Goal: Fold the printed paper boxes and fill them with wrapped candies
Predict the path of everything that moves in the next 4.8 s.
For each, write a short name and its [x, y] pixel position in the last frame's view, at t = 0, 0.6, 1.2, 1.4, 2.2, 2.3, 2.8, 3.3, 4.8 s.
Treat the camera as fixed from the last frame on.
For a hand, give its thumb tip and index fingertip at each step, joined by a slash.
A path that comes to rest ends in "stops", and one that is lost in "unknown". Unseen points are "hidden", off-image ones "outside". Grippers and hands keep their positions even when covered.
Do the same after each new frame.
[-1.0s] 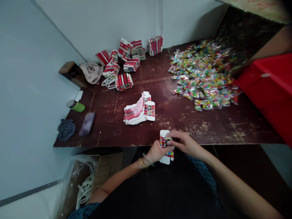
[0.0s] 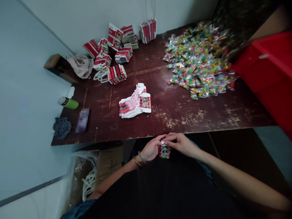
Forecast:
printed paper candy box: [165, 151] [158, 149] [166, 129] [165, 131] [166, 133] [163, 135] [163, 137] hidden hidden
printed paper candy box: hidden hidden hidden hidden hidden hidden hidden [160, 113] [166, 145]
printed paper candy box: hidden hidden hidden hidden hidden hidden hidden [152, 110] [160, 114]
left hand: [163, 146]/[168, 136] [155, 152]/[163, 145] [168, 135]/[162, 132] [172, 138]/[167, 131] [166, 131]/[170, 130] [165, 130]/[170, 130] [169, 134]/[173, 132] [171, 132]/[167, 119] [176, 148]/[171, 143]
right hand: [164, 142]/[161, 144] [184, 105]/[182, 100] [179, 120]/[176, 119] [173, 122]/[170, 122] [167, 133]/[164, 129] [165, 132]/[162, 130] [169, 132]/[164, 128] [191, 131]/[188, 121] [166, 138]/[166, 137]

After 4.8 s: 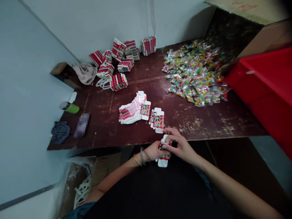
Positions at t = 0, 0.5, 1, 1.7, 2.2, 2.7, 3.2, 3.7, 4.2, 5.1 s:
printed paper candy box: [164, 151] [166, 149] [167, 155] [164, 157] [164, 157] [155, 155] [159, 136] [161, 133] [162, 137] [165, 142]
clear packet of colorful candies: hidden hidden hidden hidden hidden hidden [180, 107] [169, 143] hidden hidden
left hand: [173, 154]/[169, 150] [167, 146]/[163, 137] [166, 152]/[166, 147] [164, 149]/[166, 140] [167, 155]/[171, 148] [151, 156]/[158, 148] [162, 141]/[164, 135] [163, 138]/[164, 132] [159, 130]/[167, 136] [169, 142]/[172, 139]
right hand: [164, 144]/[164, 143] [172, 143]/[172, 139] [173, 147]/[170, 145] [165, 148]/[163, 151] [167, 151]/[161, 150] [191, 107]/[192, 100] [183, 116]/[181, 109] [172, 145]/[167, 142] [171, 131]/[167, 129] [168, 135]/[165, 133]

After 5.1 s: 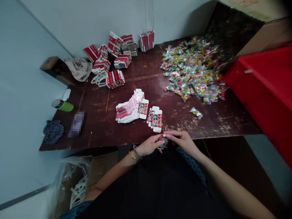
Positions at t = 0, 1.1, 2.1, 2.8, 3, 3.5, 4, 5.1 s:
printed paper candy box: [157, 120] [156, 120] [158, 147] [166, 150] [167, 151] [164, 158] [164, 157] [160, 143]
clear packet of colorful candies: [197, 113] [197, 113] [197, 113] [197, 113] [197, 113] [197, 113] [197, 113] [165, 138]
left hand: [167, 143]/[170, 139] [144, 127]/[146, 126] [168, 151]/[168, 141] [167, 148]/[165, 142] [167, 153]/[165, 140] [164, 152]/[165, 138] [165, 156]/[168, 145] [162, 152]/[165, 142]
right hand: [166, 135]/[163, 133] [159, 143]/[156, 128] [162, 141]/[158, 136] [169, 147]/[166, 139] [173, 147]/[170, 136] [166, 153]/[164, 155] [164, 147]/[162, 148] [166, 140]/[167, 140]

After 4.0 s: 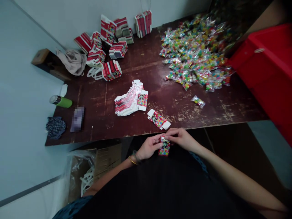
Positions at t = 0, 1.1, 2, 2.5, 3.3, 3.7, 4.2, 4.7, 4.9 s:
printed paper candy box: [165, 147] [160, 134] [159, 133] [160, 139] hidden hidden hidden hidden hidden
printed paper candy box: [158, 120] [158, 120] [158, 120] [158, 120] [154, 127] [159, 142] [170, 141] [165, 149] [162, 151]
clear packet of colorful candies: [198, 102] [165, 128] hidden hidden hidden hidden hidden hidden hidden
left hand: [166, 146]/[168, 135] [163, 142]/[165, 132] [162, 129]/[168, 128] [165, 135]/[169, 130] [159, 132]/[162, 128] [169, 145]/[166, 141] [167, 136]/[162, 126] [163, 141]/[164, 138] [163, 139]/[166, 131]
right hand: [164, 137]/[163, 139] [167, 130]/[167, 130] [165, 131]/[159, 128] [169, 133]/[163, 129] [162, 141]/[156, 136] [159, 138]/[164, 140] [176, 128]/[174, 130] [167, 143]/[165, 142] [164, 139]/[160, 142]

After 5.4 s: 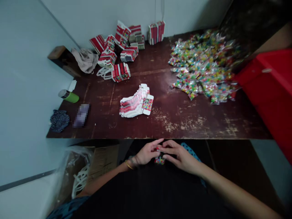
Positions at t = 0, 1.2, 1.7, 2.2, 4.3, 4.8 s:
printed paper candy box: [160, 157] [160, 139] [161, 141] [166, 137] hidden hidden
left hand: [163, 154]/[164, 138] [164, 148]/[164, 135] [162, 134]/[167, 138] [164, 137]/[167, 134] [159, 125]/[157, 99] unknown
right hand: [164, 155]/[157, 149] [165, 132]/[161, 132] [164, 137]/[162, 131] [166, 134]/[161, 131] [171, 117]/[173, 108] [172, 118]/[171, 112]

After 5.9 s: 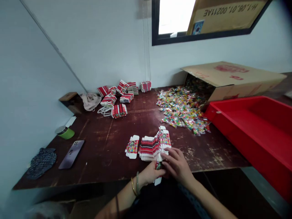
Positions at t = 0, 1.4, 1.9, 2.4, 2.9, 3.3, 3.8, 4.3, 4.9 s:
printed paper candy box: [160, 167] [168, 195] [165, 198] [161, 197] [159, 160] [166, 163] [169, 171] [173, 169] [174, 176]
left hand: [169, 170]/[168, 162] [166, 186]/[168, 191] [165, 187]/[170, 183] [164, 196]/[166, 176] [159, 161]/[160, 160] [171, 167]/[170, 159] [175, 179]/[174, 167] [175, 170]/[176, 170] [179, 174]/[182, 170]
right hand: [164, 168]/[159, 160] [170, 184]/[170, 185] [165, 182]/[164, 191] [174, 172]/[167, 164] [182, 159]/[183, 147] [182, 174]/[176, 169] [173, 165]/[168, 159] [174, 169]/[170, 166] [182, 170]/[175, 164]

